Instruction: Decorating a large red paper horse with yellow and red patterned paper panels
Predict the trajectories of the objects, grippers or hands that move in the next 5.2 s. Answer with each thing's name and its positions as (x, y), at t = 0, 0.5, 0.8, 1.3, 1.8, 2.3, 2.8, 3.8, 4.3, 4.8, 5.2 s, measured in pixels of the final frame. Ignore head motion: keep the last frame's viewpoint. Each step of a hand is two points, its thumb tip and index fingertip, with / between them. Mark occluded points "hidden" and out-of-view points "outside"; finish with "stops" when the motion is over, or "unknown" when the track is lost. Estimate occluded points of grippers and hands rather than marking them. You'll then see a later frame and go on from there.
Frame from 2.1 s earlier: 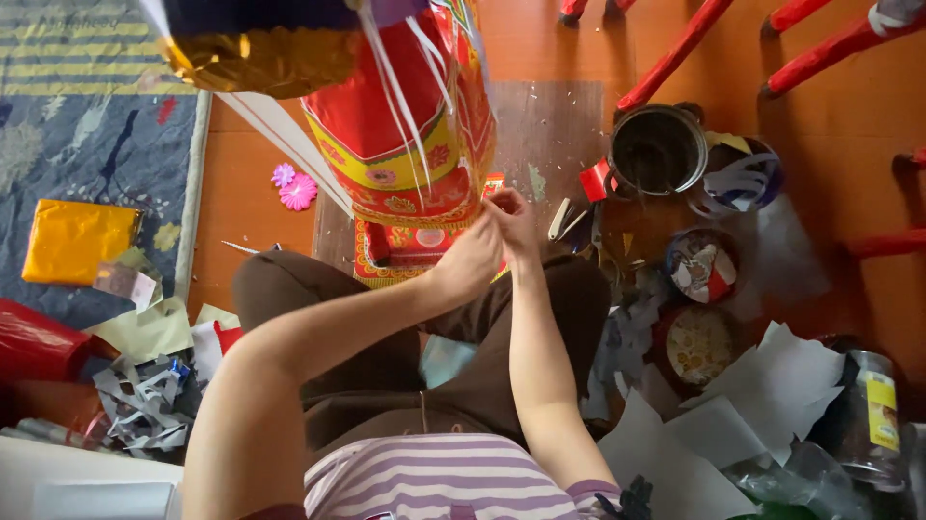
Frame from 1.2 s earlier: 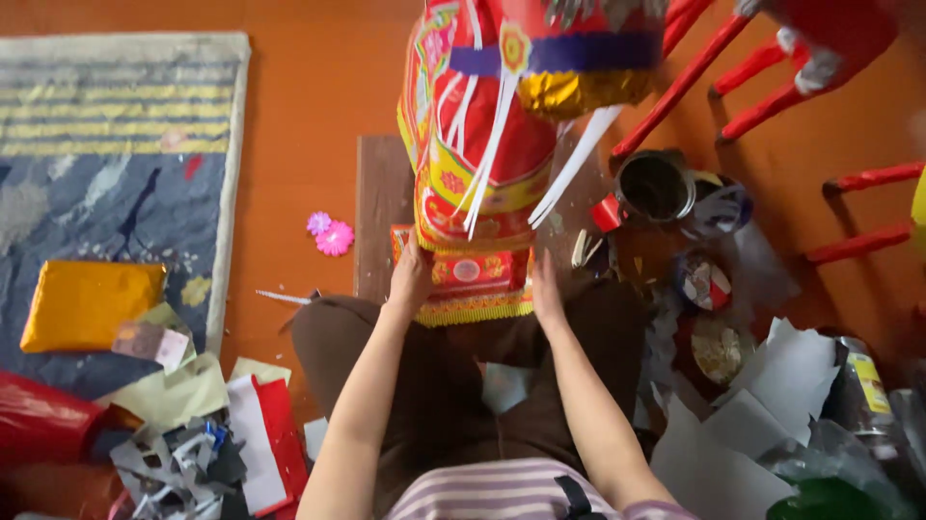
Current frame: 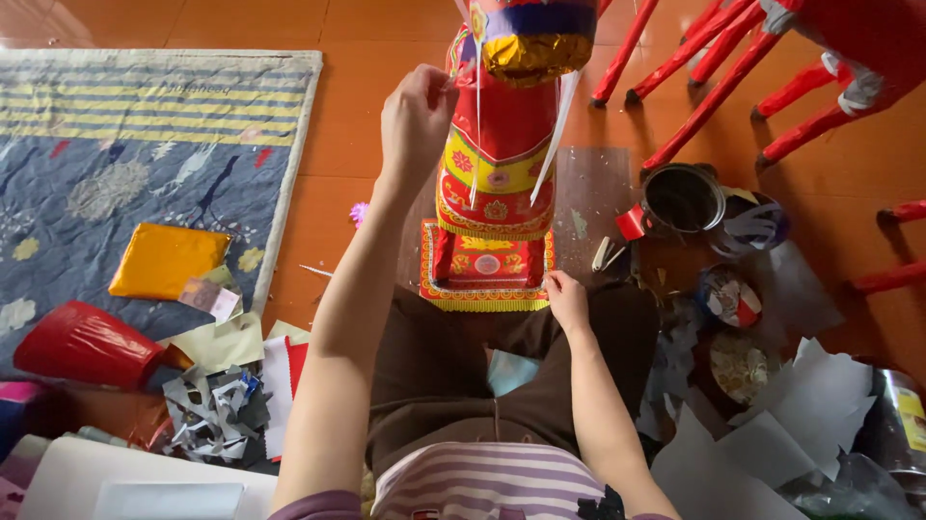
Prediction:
decorated red paper horse: (499, 123) (499, 128) (498, 134) (496, 138) (498, 147) (513, 128) (526, 119) (360, 37) (232, 65) (216, 111) (227, 112)
left hand: (456, 89)/(451, 90) (457, 144)/(440, 113) (450, 158)/(435, 127) (445, 146)/(434, 109) (425, 234)/(421, 211) (457, 249)/(449, 223) (461, 258)/(447, 233) (380, 220)/(376, 218) (409, 229)/(410, 234) (409, 237)/(409, 240) (404, 234)/(403, 233)
right hand: (547, 278)/(544, 280) (564, 139)/(569, 125) (568, 117)/(564, 115) (574, 141)/(576, 115) (558, 236)/(557, 228) (530, 247)/(539, 231) (527, 239)/(529, 225) (356, 158)/(358, 139) (220, 136)/(222, 131) (214, 162)/(223, 144) (357, 179)/(355, 171)

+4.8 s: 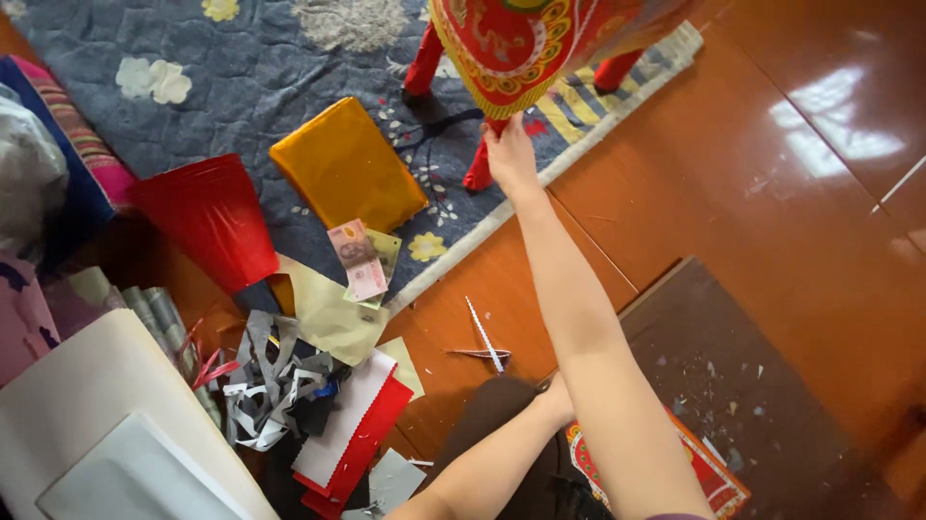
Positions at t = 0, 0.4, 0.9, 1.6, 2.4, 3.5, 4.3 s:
decorated red paper horse: (535, 36) (438, 124) stops
left hand: (595, 386)/(588, 380) (596, 389)/(594, 378) (589, 396)/(581, 389) (592, 383)/(565, 392) (622, 421)/(599, 421) (621, 458)/(627, 422) (595, 504)/(628, 467)
right hand: (486, 122)/(511, 103) (604, 266)/(609, 252) outside outside outside outside outside

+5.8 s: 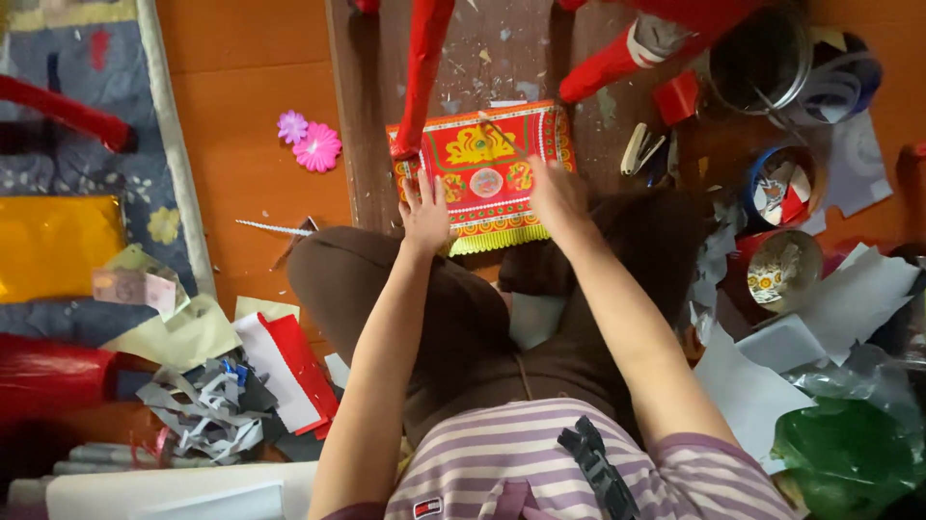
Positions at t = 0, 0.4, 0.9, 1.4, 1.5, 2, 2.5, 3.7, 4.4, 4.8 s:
glue brush: (509, 143) (675, 166) (768, 110) stops
grey paper strip: hidden hidden hidden (695, 274) (694, 275) (698, 290) (705, 294) (600, 274) (480, 176) (483, 165)
left hand: (457, 238)/(437, 179) (452, 231)/(437, 179) (463, 227)/(442, 173) (453, 227)/(440, 176) (453, 226)/(440, 175) (459, 218)/(443, 174) (460, 217)/(448, 178) (606, 270)/(609, 264) (481, 176)/(478, 168) (483, 159)/(480, 129)
right hand: (521, 170)/(528, 179) (670, 202)/(662, 187) (748, 157)/(753, 164) (706, 268)/(714, 270) (697, 274)/(710, 277) (716, 285)/(726, 287) (725, 294)/(747, 280) (713, 278)/(733, 276) (498, 208)/(502, 211) (486, 193)/(490, 201)

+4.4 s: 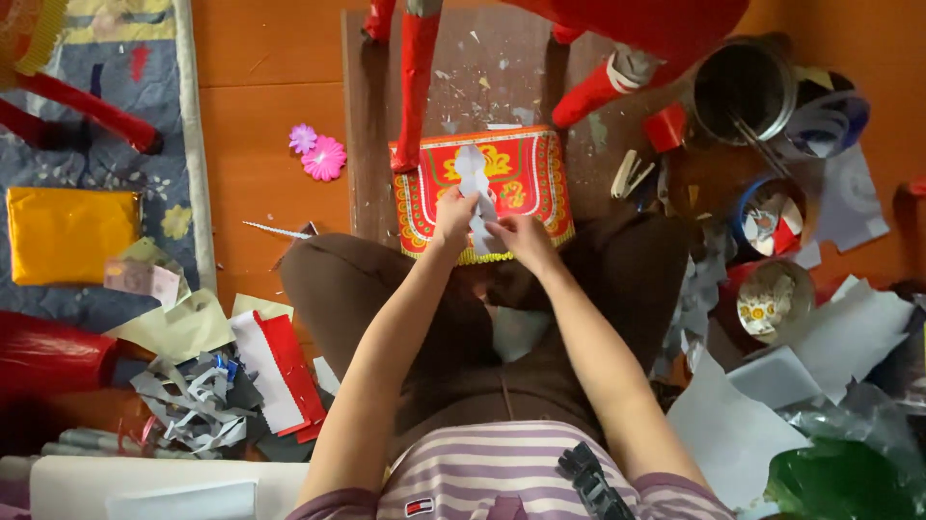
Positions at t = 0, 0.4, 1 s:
left hand: (479, 195)/(477, 188) (482, 180)/(481, 152) (491, 189)/(489, 157)
right hand: (492, 225)/(496, 228) (484, 213)/(487, 220) (487, 215)/(494, 208)

